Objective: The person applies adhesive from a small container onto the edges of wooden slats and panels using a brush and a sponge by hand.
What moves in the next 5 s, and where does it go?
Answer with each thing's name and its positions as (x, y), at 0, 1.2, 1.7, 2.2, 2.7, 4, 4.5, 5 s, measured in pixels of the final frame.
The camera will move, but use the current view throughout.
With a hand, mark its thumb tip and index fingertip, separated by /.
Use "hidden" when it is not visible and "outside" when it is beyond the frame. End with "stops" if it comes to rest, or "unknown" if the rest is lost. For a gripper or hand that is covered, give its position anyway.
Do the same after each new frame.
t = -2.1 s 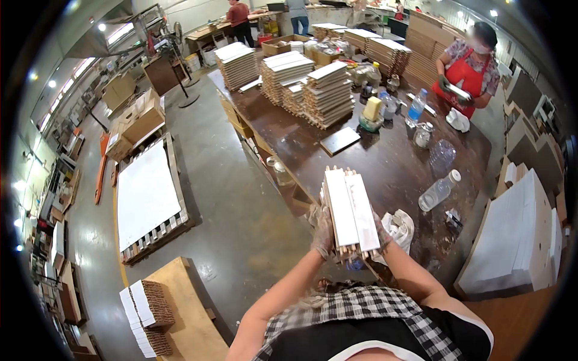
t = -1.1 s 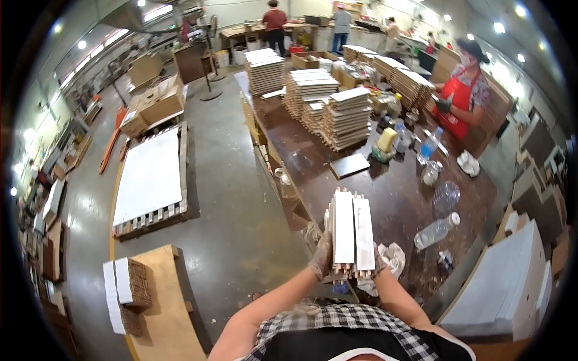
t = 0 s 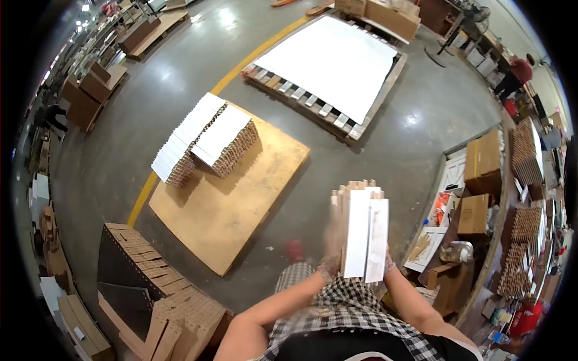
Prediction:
small bundle of white slats: (361, 231) (272, 172) (275, 175) (275, 175) hidden hidden hidden hidden
white cloth rag: outside outside outside outside outside (490, 270) stops
container with yellow sponge: (505, 315) (505, 315) (505, 315) (505, 315) (505, 315) (505, 315) (505, 315) (515, 296)
left hand: (339, 231)/(347, 224) (270, 189)/(276, 189) (274, 264)/(274, 261) (340, 223)/(348, 220) (438, 266)/(433, 266) (500, 243)/(501, 245) stops

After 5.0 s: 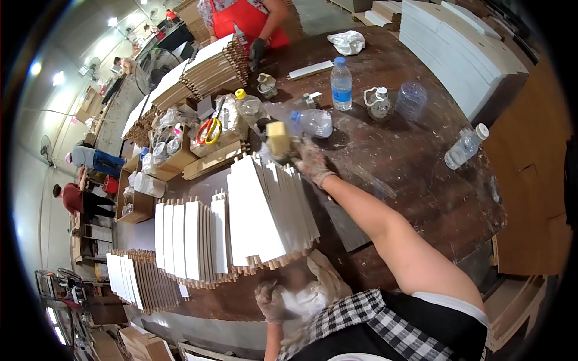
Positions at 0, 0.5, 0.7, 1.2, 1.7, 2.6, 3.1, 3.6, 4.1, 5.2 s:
white cloth rag: (314, 291) (314, 291) (312, 291) (314, 290) (313, 290) (302, 323) (308, 301) (357, 260) (379, 249) (379, 249)
grey panel with dowels: (347, 226) (347, 226) (347, 226) (347, 226) (347, 226) (293, 297) (244, 319) (210, 307) stops
large stack of white slats: (235, 221) (235, 221) (235, 221) (235, 221) (235, 221) (235, 221) (235, 221) (235, 221) (230, 222) (260, 222)
left hand: (275, 290)/(275, 282) (275, 288)/(276, 282) (276, 290)/(277, 284) (278, 290)/(276, 283) (278, 286)/(275, 280) (269, 309)/(273, 292) (235, 313)/(224, 306) (200, 296)/(194, 290) (166, 233)/(179, 226) (196, 243)/(206, 238)
right hand: (293, 159)/(294, 141) (315, 146)/(309, 135) (284, 125)/(275, 115) (324, 116)/(319, 107) (327, 128)/(323, 117) (324, 317)/(293, 294) (333, 303)/(317, 289) (379, 245)/(377, 239) (343, 222)/(339, 205) (355, 204)/(347, 193)

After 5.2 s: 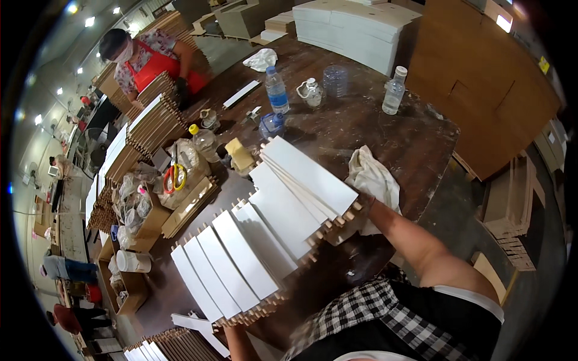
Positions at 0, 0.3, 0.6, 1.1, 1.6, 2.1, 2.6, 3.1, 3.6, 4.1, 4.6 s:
white cloth rag: (373, 185) (373, 185) (373, 185) (373, 185) (408, 151) (425, 147) (427, 144) (404, 237) (294, 293) (299, 278) (295, 277)
large stack of white slats: (264, 233) (300, 209) (332, 185) (358, 162) (329, 180) (340, 167) (369, 147) stops
loose white slat: (190, 322) (190, 322) (190, 322) (190, 322) (190, 322) (190, 322) (190, 322) (190, 322) (190, 322) (190, 316) (205, 323)
left hand: (209, 293)/(215, 283) (240, 278)/(245, 270) (276, 261)/(279, 254) (312, 272)/(310, 268) (314, 267)/(310, 265) (319, 267)/(313, 264) (344, 204)/(335, 198) (312, 271)/(301, 264) (256, 333)/(237, 333) (208, 320)/(176, 317) (222, 331)/(200, 330)
right hand: (337, 174)/(325, 171) (374, 147)/(361, 144) (395, 124)/(382, 122) (406, 105)/(392, 103) (408, 159)/(405, 145) (425, 153)/(425, 146) (426, 146)/(425, 138) (413, 232)/(406, 233) (311, 266)/(306, 263) (312, 258)/(308, 255) (308, 260)/(303, 257)

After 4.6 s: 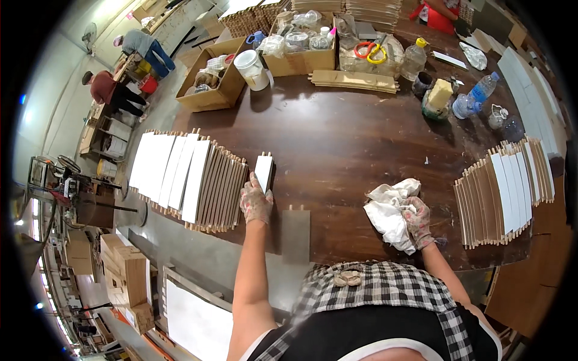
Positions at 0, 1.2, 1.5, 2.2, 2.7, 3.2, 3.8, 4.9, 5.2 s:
white cloth rag: (392, 212) (367, 198) (318, 138) (427, 237) (403, 294) (400, 262) (413, 270) (462, 270) (464, 302)
grey panel with dowels: (295, 236) (293, 234) (272, 246) (317, 159) (344, 103) (336, 98) stops
loose white slat: (263, 173) (251, 198) stops
left hand: (268, 193)/(250, 174) (303, 248)/(274, 224) (273, 265)/(263, 232) (318, 174)/(316, 158) (337, 111)/(341, 93) (394, 259)/(411, 221) (450, 268)/(448, 276) (425, 220)/(431, 222) (450, 281)/(468, 271)
right hand: (406, 212)/(405, 206) (373, 189)/(373, 179) (325, 149)/(329, 143) (424, 256)/(429, 249) (410, 290)/(412, 281) (437, 273)/(430, 253) (446, 307)/(462, 283) (503, 319)/(505, 305) (500, 331)/(500, 320)

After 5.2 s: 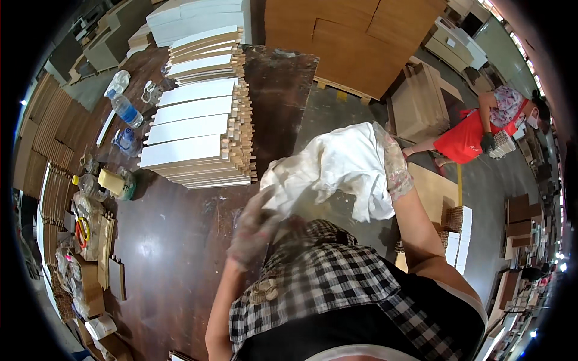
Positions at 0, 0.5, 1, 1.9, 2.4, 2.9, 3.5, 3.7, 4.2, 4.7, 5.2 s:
white cloth rag: (330, 171) (349, 177) (315, 180) (309, 200) (293, 176) (308, 186) (308, 149) (299, 138) (228, 214) (240, 95) (142, 83)
left hand: (278, 218)/(273, 190) (289, 161)/(303, 159) (289, 154)/(289, 139) (311, 210)/(310, 185) (289, 192)/(277, 168) (303, 196)/(300, 186) (235, 227)/(236, 220) (200, 235)/(202, 228) (193, 243)/(204, 203) (144, 212)/(138, 206) (136, 208)/(131, 198)
right hand: (378, 127)/(360, 131) (394, 146)/(383, 145) (325, 162)/(318, 142) (310, 208)/(293, 157) (303, 186)/(299, 168) (321, 188)/(280, 166) (308, 146)/(286, 131) (305, 121)/(278, 114) (247, 229)/(213, 201) (230, 95)/(228, 82) (137, 97)/(122, 97)

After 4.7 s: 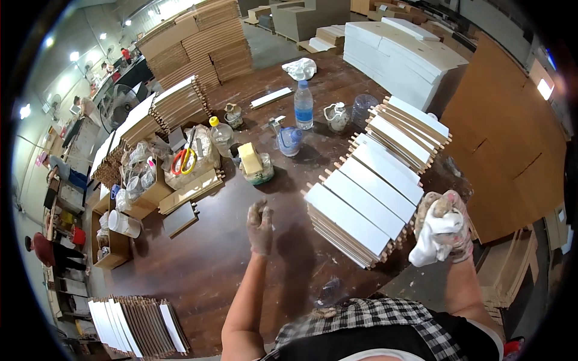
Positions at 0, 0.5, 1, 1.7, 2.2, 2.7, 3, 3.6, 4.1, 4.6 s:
white cloth rag: (435, 235) (373, 138) (318, 139) (318, 123) (283, 163) hidden hidden hidden hidden hidden
container with yellow sponge: (255, 164) (254, 172) (245, 179) stops
blue cut-off bottle top: (289, 141) (289, 141) (290, 141) (283, 124) (275, 145) stops
small cup of white adhesive: hidden hidden hidden (295, 164) (280, 207) (275, 206) stops
left hand: (266, 210)/(264, 201) (257, 194)/(259, 183) (297, 187)/(287, 172) (306, 169)/(276, 155) (294, 214)/(263, 199) (290, 211)/(259, 196) (291, 211)/(263, 198) (290, 212)/(266, 200) (290, 212)/(263, 201) (238, 188)/(214, 178)
right hand: (431, 229)/(435, 213) (358, 143)/(345, 130) (304, 137)/(308, 132) (298, 121)/(301, 115) (280, 166)/(280, 159) (284, 192)/(284, 188) (285, 196)/(284, 196) (284, 197)/(283, 193) (282, 199)/(283, 195) (281, 194)/(283, 190)

